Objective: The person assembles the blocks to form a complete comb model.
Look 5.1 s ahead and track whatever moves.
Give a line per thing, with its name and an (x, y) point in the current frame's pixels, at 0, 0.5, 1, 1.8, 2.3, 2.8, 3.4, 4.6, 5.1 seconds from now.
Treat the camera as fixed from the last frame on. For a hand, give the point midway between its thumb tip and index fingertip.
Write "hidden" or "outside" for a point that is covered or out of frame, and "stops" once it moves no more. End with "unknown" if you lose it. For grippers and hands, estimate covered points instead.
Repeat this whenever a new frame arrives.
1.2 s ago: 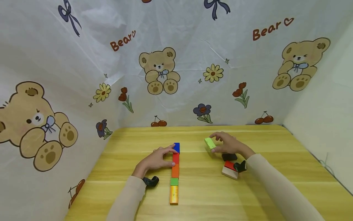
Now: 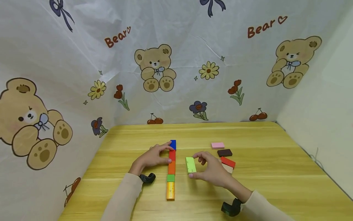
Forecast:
light green block: (191, 165) (176, 191) (171, 210) (172, 207) stops
right hand: (193, 168) (178, 194) (173, 212) (174, 211) (174, 211) (173, 210) (175, 211) (215, 167) (229, 165)

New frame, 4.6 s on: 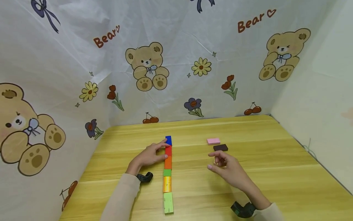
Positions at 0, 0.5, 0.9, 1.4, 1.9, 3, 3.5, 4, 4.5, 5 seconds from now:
natural wood block: (221, 163) (221, 163) (222, 163) (222, 163) (221, 164) (216, 160) (205, 144) (195, 133) (184, 135) (179, 136)
right hand: (210, 163) (224, 160) (226, 165) (227, 165) (226, 167) (222, 162) (211, 146) (200, 134) (188, 135) (183, 136)

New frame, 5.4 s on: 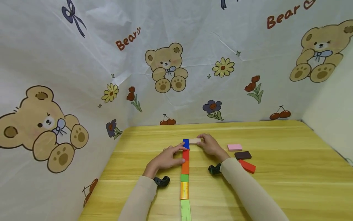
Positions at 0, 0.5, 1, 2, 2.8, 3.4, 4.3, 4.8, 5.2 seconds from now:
red block: (248, 166) (248, 166) (248, 166) (248, 166) (251, 167) (251, 168) (251, 168) (248, 163) (232, 161)
right hand: (200, 141) (199, 142) (201, 142) (238, 153) (252, 165) (254, 169) (254, 168) (252, 165) (238, 162)

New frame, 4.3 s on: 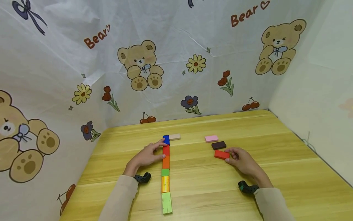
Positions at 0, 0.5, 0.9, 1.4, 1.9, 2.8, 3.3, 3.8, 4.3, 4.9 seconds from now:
red block: (222, 155) (220, 151) (206, 151) (189, 147) (179, 147) (176, 149) stops
right hand: (228, 156) (226, 153) (213, 152) (195, 148) (184, 147) (180, 148) (180, 150) (180, 149) (186, 147) (205, 139)

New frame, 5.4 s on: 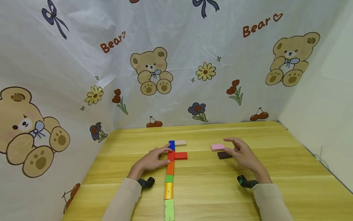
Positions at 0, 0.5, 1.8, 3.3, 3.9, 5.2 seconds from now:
dark brown block: (224, 155) (225, 154) (225, 154) (209, 146) (193, 151) (181, 167)
right hand: (226, 145) (229, 152) (230, 154) (213, 148) (197, 153) (185, 168)

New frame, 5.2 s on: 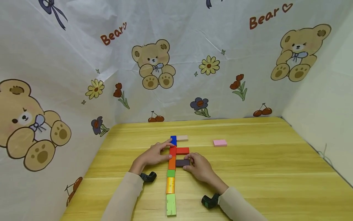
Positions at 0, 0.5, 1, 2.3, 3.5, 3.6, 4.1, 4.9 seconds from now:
pink block: (220, 143) (220, 143) (220, 143) (220, 143) (220, 143) (220, 143) (217, 143) (199, 149)
right hand: (186, 164) (186, 165) (184, 163) (227, 135) (226, 143) (225, 143) (222, 144) (205, 151)

